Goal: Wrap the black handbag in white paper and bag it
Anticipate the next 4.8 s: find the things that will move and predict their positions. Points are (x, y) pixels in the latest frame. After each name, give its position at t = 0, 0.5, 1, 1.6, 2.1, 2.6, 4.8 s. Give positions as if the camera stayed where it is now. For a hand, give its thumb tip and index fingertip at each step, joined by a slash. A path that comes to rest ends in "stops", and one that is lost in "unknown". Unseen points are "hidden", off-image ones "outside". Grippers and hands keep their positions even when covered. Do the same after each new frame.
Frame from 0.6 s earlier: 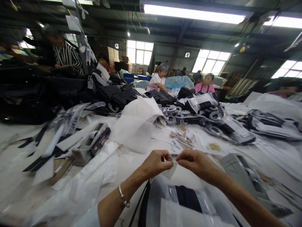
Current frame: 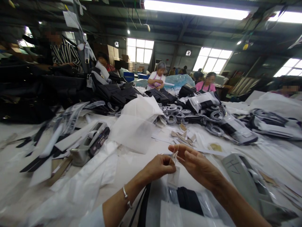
black handbag with protective wrapping: (185, 205) (185, 205) (180, 201) (177, 200) (179, 200) (177, 199) (180, 194)
hang tag with string: (174, 177) (184, 178) (175, 174) (170, 174) (162, 158) hidden (145, 164)
left hand: (175, 171)/(173, 171) (153, 160)/(154, 164) (154, 163)/(157, 161) (152, 156)/(152, 159) (156, 153)/(154, 158) (156, 154)/(154, 158) unknown
right hand: (185, 152)/(176, 149) (172, 168)/(168, 164) (159, 167)/(160, 169) (167, 174)/(164, 168) (165, 161)/(166, 163) (150, 162)/(153, 158) (187, 167)/(184, 166)

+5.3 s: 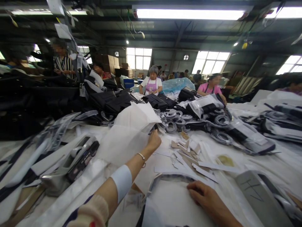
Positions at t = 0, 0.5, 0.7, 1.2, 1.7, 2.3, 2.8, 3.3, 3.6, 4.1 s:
black handbag with protective wrapping: (177, 221) (182, 225) outside outside outside outside outside outside outside outside
coiled strap in plastic wrap: hidden hidden (170, 143) (173, 186) (174, 199) (169, 196) (169, 193) (168, 192) (169, 192) (165, 197)
white and brown cardboard strip: hidden hidden hidden hidden hidden hidden hidden hidden (203, 151) (166, 164)
left hand: (164, 133)/(162, 131) (159, 129)/(158, 127) (166, 154)/(169, 149) (163, 176)/(166, 168) (159, 181)/(166, 172) (166, 183)/(170, 176) (165, 183)/(169, 177) (165, 183)/(169, 177) (166, 184)/(170, 174) (172, 173)/(172, 167)
right hand: (190, 191)/(187, 191) (190, 190)/(187, 190) (190, 190)/(187, 189) (187, 180)/(184, 176) (176, 185)/(173, 181) (176, 178)/(174, 175) (204, 172)/(202, 172) (216, 164)/(211, 164) (208, 161)/(206, 158) (171, 180)/(169, 180)

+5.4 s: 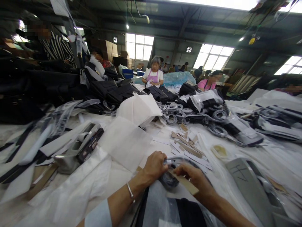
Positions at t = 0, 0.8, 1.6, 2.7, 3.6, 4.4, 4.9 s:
black handbag with protective wrapping: (180, 212) (184, 212) (183, 212) (184, 216) (184, 218) (194, 223) (191, 224)
coiled strap in plastic wrap: (169, 177) (168, 175) (169, 174) (173, 180) (168, 179) (170, 169) (168, 169)
white and brown cardboard strip: (185, 183) (173, 175) (171, 155) (172, 168) hidden (168, 159) (166, 158)
left hand: (165, 165)/(167, 162) (168, 152)/(164, 164) (169, 155)/(168, 160) (173, 176)/(170, 172) (169, 170)/(170, 166) (169, 161)/(165, 160) (167, 160)/(163, 158)
right hand: (177, 175)/(177, 178) (175, 164)/(169, 160) (174, 162)/(175, 164) (177, 169)/(172, 169) (174, 172)/(167, 167) outside/(295, 218) outside

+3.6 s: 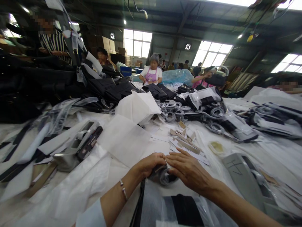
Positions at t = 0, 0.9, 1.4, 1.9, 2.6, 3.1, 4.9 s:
black handbag with protective wrapping: (182, 210) (191, 215) (189, 216) (187, 217) (178, 212) (179, 214) outside
coiled strap in plastic wrap: (166, 175) (167, 165) (166, 165) (167, 165) (162, 167) (163, 168) (168, 166)
left hand: (167, 166)/(169, 162) (168, 158)/(163, 157) (165, 157)/(162, 155) (165, 158)/(163, 157) (165, 160)/(163, 156) (168, 159)/(164, 156) (169, 226)/(169, 192)
right hand: (172, 168)/(165, 163) (292, 203)/(284, 207) outside (280, 211)/(270, 209) (166, 160)/(168, 166) (167, 164)/(172, 163) outside

